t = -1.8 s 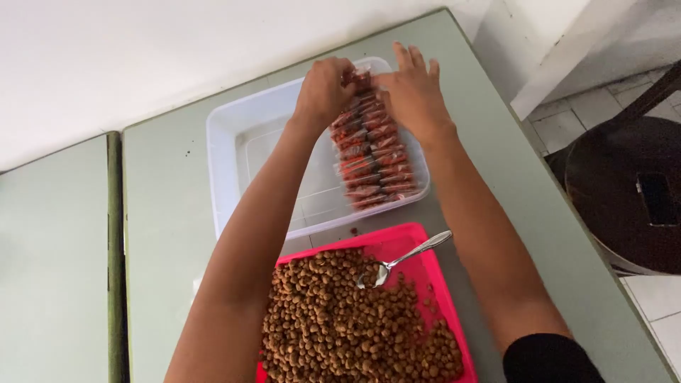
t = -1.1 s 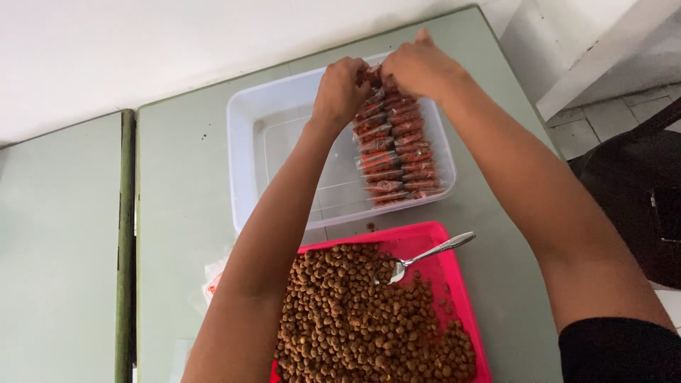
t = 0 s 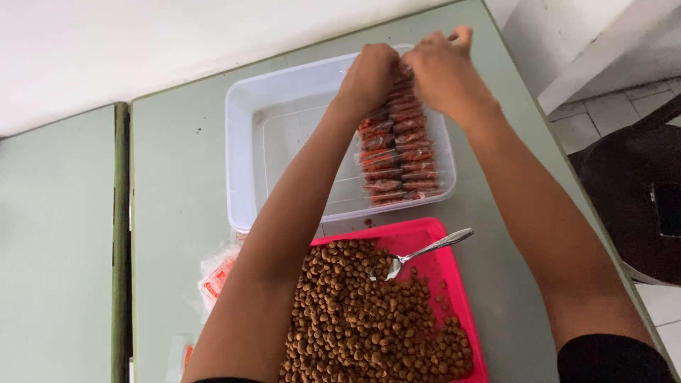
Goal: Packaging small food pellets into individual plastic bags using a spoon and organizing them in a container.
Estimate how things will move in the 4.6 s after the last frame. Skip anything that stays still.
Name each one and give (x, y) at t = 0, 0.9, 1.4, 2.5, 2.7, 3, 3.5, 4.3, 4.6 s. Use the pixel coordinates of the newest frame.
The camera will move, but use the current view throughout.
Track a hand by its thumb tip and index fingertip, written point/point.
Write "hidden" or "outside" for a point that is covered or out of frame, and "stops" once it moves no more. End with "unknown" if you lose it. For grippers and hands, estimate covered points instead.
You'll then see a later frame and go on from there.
filled pellet packet: (400, 69) (364, 77) (383, 77) (379, 75) (372, 75) (368, 75) stops
left hand: (385, 78)/(379, 66) (354, 78)/(365, 73) (378, 87)/(388, 72) (371, 90)/(386, 72) (349, 92)/(375, 64) (345, 86)/(367, 82) (353, 90)/(372, 88) (354, 95)/(371, 93) (353, 95)/(373, 92)
right hand: (429, 73)/(412, 82) (423, 79)/(402, 73) (414, 83)/(403, 73) (413, 73)/(400, 93) (406, 80)/(399, 97) (400, 92)/(400, 94) (407, 89)/(409, 100) (406, 108)/(412, 107) (410, 119)/(421, 107)

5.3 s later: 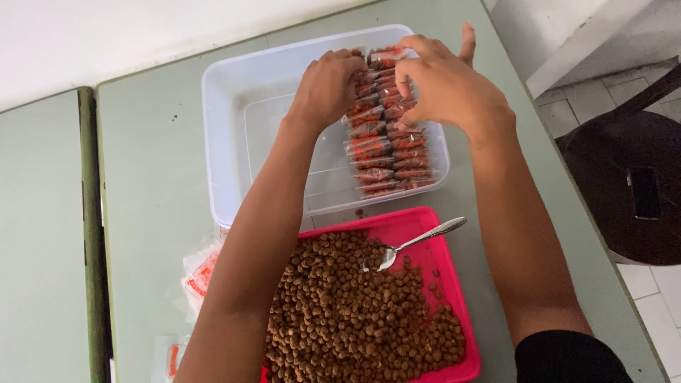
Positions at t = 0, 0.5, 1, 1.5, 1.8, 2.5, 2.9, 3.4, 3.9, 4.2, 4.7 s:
filled pellet packet: (355, 53) (356, 54) (354, 55) (347, 56) (344, 57) (341, 58) stops
left hand: (342, 80)/(359, 80) (345, 80)/(362, 78) (342, 81)/(361, 78) (342, 80)/(361, 73) (345, 80)/(359, 74) (340, 83)/(358, 76) (346, 85)/(358, 75) (335, 85)/(358, 78) (332, 85)/(355, 58) stops
right hand: (406, 124)/(416, 104) (409, 130)/(417, 113) (414, 145)/(416, 123) (413, 169)/(418, 129) (409, 172)/(417, 139) (397, 193)/(405, 152) (372, 188)/(382, 155) (374, 169)/(386, 145) (370, 155)/(388, 134) (373, 143)/(387, 130) (392, 137)/(372, 144)

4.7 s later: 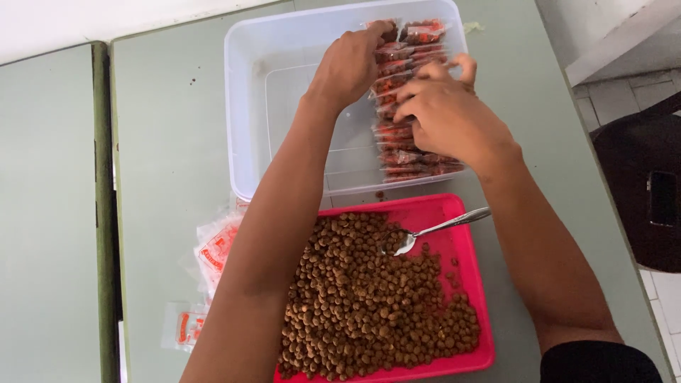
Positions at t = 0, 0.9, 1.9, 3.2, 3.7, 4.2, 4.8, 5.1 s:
metal spoon: (432, 229) (432, 229) (432, 229) (432, 229) (432, 229) (432, 229) (446, 243) (461, 252)
filled pellet packet: (385, 31) (380, 29) (407, 22) hidden hidden hidden hidden hidden
small clear bag with red print: hidden hidden hidden hidden (258, 236) (258, 276) (227, 322) (236, 318)
left hand: (361, 57)/(389, 33) (350, 57)/(368, 54) (351, 54)/(387, 33) (296, 232)/(270, 198) (254, 224)/(251, 232) (270, 281)/(258, 285) (221, 314)/(215, 323) (191, 320)/(210, 319)
right hand: (425, 118)/(402, 125) (437, 104)/(394, 96) (432, 74)/(398, 63) (540, 296)/(525, 271) (530, 255)/(533, 242) (486, 261)/(496, 246) (473, 233)/(482, 220) (493, 240)/(481, 228)

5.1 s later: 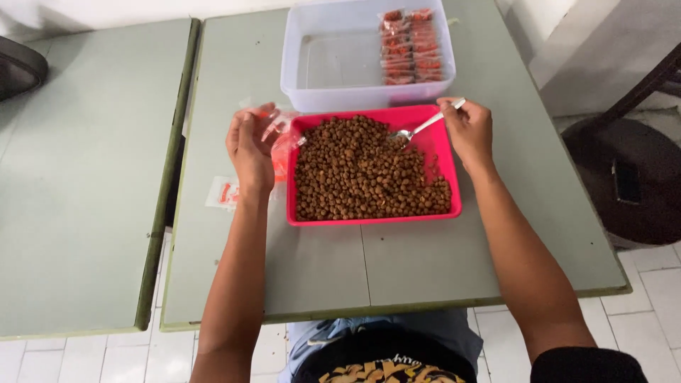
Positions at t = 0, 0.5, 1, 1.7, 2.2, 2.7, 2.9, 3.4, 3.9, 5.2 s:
metal spoon: (427, 123) (437, 117) (439, 93) (438, 101) (416, 115) (386, 115) (377, 115) (373, 117) (361, 119) (402, 107)
small clear bag with red print: (275, 122) (302, 138) (309, 142) (318, 145) (301, 135) (325, 143) (329, 145) (336, 151) (341, 154) (305, 126)
left hand: (248, 114)/(260, 113) (299, 122)/(300, 136) (300, 124)/(308, 130) (316, 129)/(328, 131) (304, 122)/(315, 132) (344, 150)/(340, 147) (345, 150)/(349, 147) (358, 165)/(349, 138) (362, 170)/(353, 141) (312, 130)/(319, 128)
right hand: (446, 107)/(440, 105) (462, 97)/(453, 108) (464, 91)/(457, 101) (470, 90)/(460, 100) (458, 98)/(451, 107) (449, 97)/(444, 109) (454, 97)/(451, 110) (459, 99)/(452, 112) (446, 105)/(441, 117) (451, 98)/(445, 105)

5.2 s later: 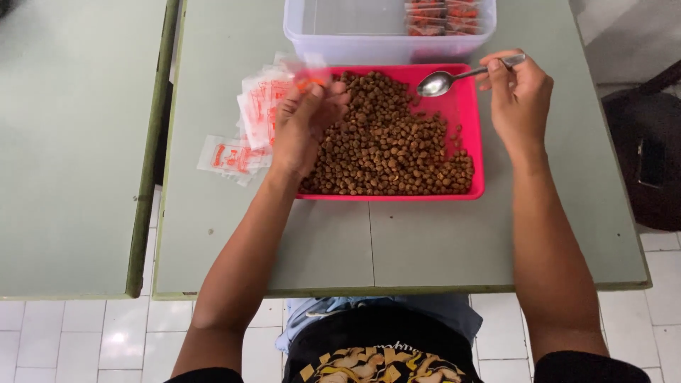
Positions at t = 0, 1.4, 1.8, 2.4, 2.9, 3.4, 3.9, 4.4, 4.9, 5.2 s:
metal spoon: (468, 73) (455, 85) (455, 86) (455, 90) (455, 91) (457, 92) (454, 94) (457, 91) (447, 99) (437, 106)
small clear bag with red print: (312, 83) (289, 81) (288, 77) (295, 87) (295, 89) (326, 99) (328, 99) (346, 114) (359, 123) (359, 126)
left hand: (321, 90)/(328, 87) (291, 82)/(307, 87) (288, 78)/(301, 86) (294, 86)/(306, 94) (296, 91)/(305, 99) (330, 103)/(338, 107) (336, 110)/(323, 125) (355, 127)/(347, 117) (366, 141)/(350, 124) (366, 143)/(351, 126)
right hand: (495, 58)/(483, 66) (483, 71)/(473, 78) (482, 72)/(472, 79) (481, 77)/(472, 81) (484, 78)/(474, 84) (486, 74)/(476, 79) (485, 74)/(475, 79) (496, 70)/(485, 78) (492, 81)/(482, 87) (478, 85)/(469, 92)

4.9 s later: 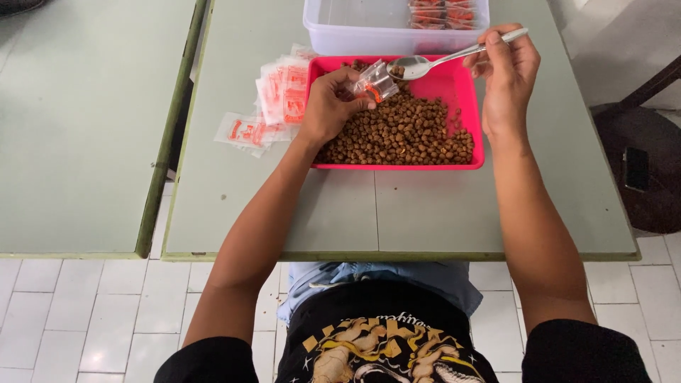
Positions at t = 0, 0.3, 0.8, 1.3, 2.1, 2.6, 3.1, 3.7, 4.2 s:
metal spoon: (452, 56) (444, 63) (412, 72) (458, 38) (480, 55) (415, 107) (434, 103) (432, 98) (427, 99)
small clear bag with red print: (372, 86) (373, 89) (379, 84) (358, 69) (317, 48) (320, 47) (330, 49) (329, 54) (328, 55)
left hand: (378, 104)/(364, 87) (379, 105)/(365, 88) (376, 88)/(380, 97) (347, 66)/(365, 81) (301, 49)/(327, 44) (337, 62)/(330, 49) (343, 70)/(342, 70) (342, 71)/(337, 74) (341, 71)/(342, 70)
right hand: (492, 36)/(482, 45) (480, 40)/(471, 49) (436, 67)/(423, 66) (495, 34)/(484, 34) (514, 35)/(497, 45) (427, 87)/(424, 93) (447, 71)/(446, 82) (445, 77)/(441, 86) (440, 75)/(439, 85)

